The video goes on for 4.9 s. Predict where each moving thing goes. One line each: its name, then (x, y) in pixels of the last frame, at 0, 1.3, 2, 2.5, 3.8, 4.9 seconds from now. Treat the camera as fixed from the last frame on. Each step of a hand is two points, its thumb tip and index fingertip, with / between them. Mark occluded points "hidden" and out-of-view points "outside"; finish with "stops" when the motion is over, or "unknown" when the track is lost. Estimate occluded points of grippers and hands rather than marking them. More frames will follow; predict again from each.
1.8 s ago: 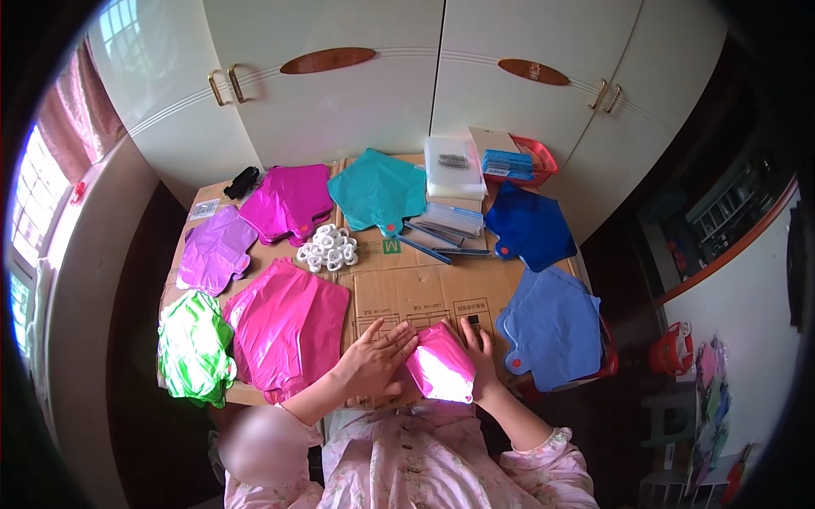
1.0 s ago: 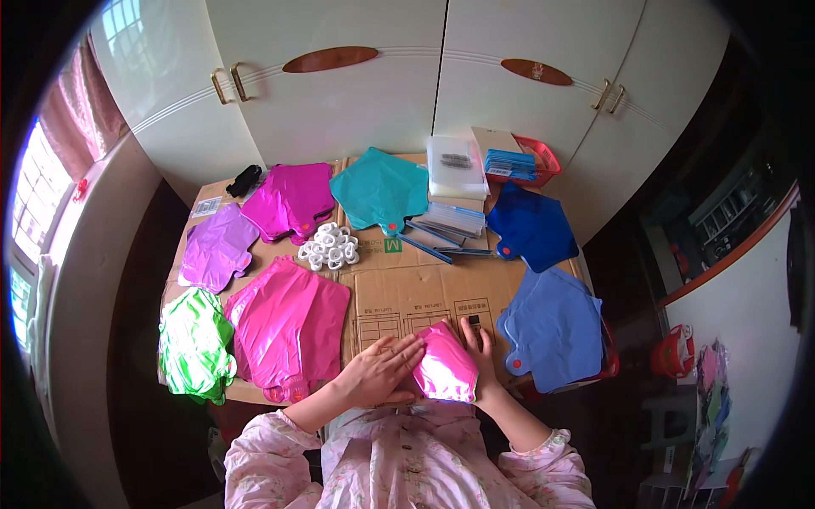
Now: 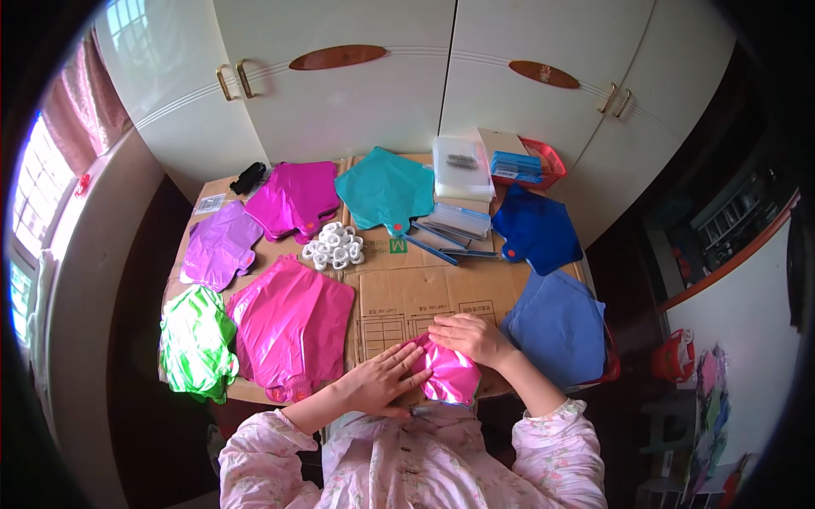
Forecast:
folded stack of foil balloons, pink outside: (444, 370) (436, 389) (427, 369) (429, 368) (426, 365) (429, 354)
left hand: (412, 412)/(431, 367) (413, 406)/(422, 394) (402, 373)/(402, 373) (403, 375)/(394, 380) (402, 370)/(395, 373) (410, 356)/(403, 355)
right hand: (449, 343)/(434, 336) (457, 401)/(445, 390) (457, 362)/(450, 357) (454, 358)/(455, 354) (445, 363)/(439, 351) (454, 342)/(453, 341)

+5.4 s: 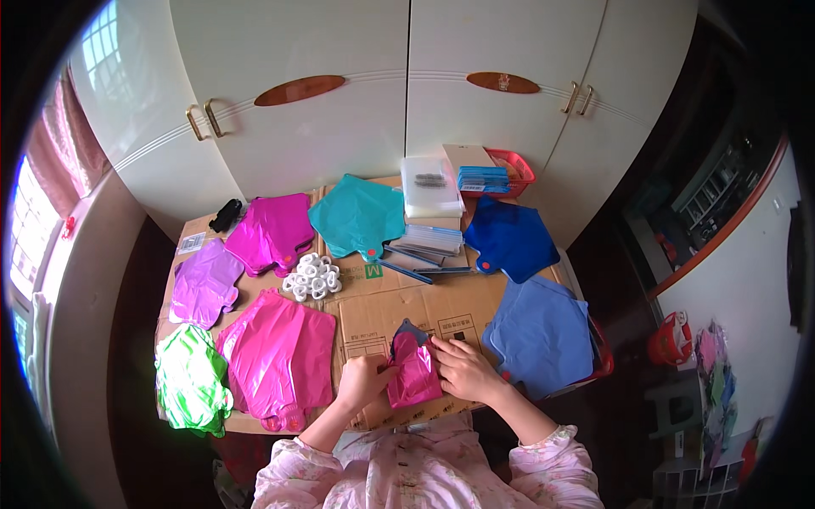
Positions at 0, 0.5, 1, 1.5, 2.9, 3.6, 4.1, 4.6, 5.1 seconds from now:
folded stack of foil balloons, pink outside: (411, 368) (410, 369) (408, 370) (407, 370) (409, 381) (411, 383) (411, 384) (409, 387) (405, 387)
left hand: (397, 368)/(387, 368) (393, 369)/(384, 372) (395, 371)/(386, 371) (392, 365)/(383, 353) (381, 370)/(384, 366) (381, 385)/(387, 373) (390, 380)/(395, 364) (390, 388)/(395, 366) (384, 400)/(388, 373)
right hand: (439, 378)/(434, 363) (437, 378)/(431, 370) (424, 376)/(423, 353) (424, 376)/(423, 360) (424, 376)/(429, 352) (427, 359)/(427, 358) (425, 362)/(430, 365) (420, 376)/(415, 359) (425, 384)/(416, 363)

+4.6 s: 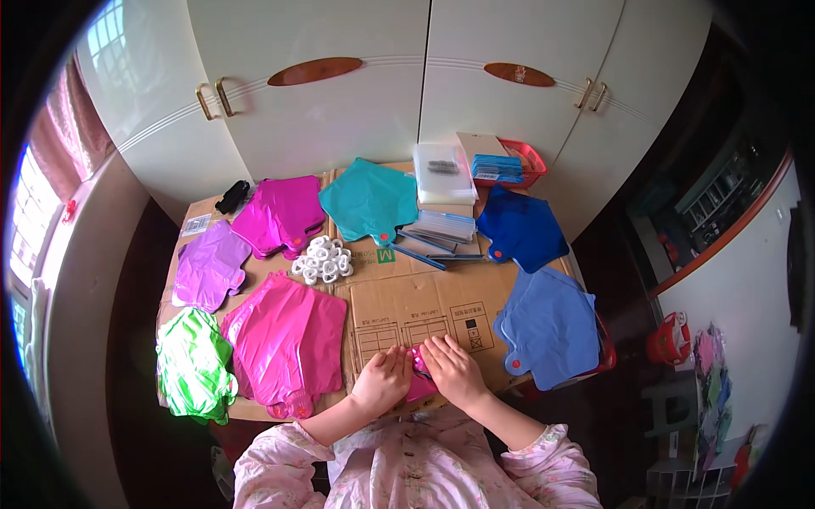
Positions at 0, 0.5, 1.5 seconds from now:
left hand: (399, 375)/(405, 352) (393, 387)/(399, 360) (404, 285)/(415, 262)
right hand: (430, 363)/(426, 346) (434, 371)/(426, 350) (417, 391)/(416, 360)

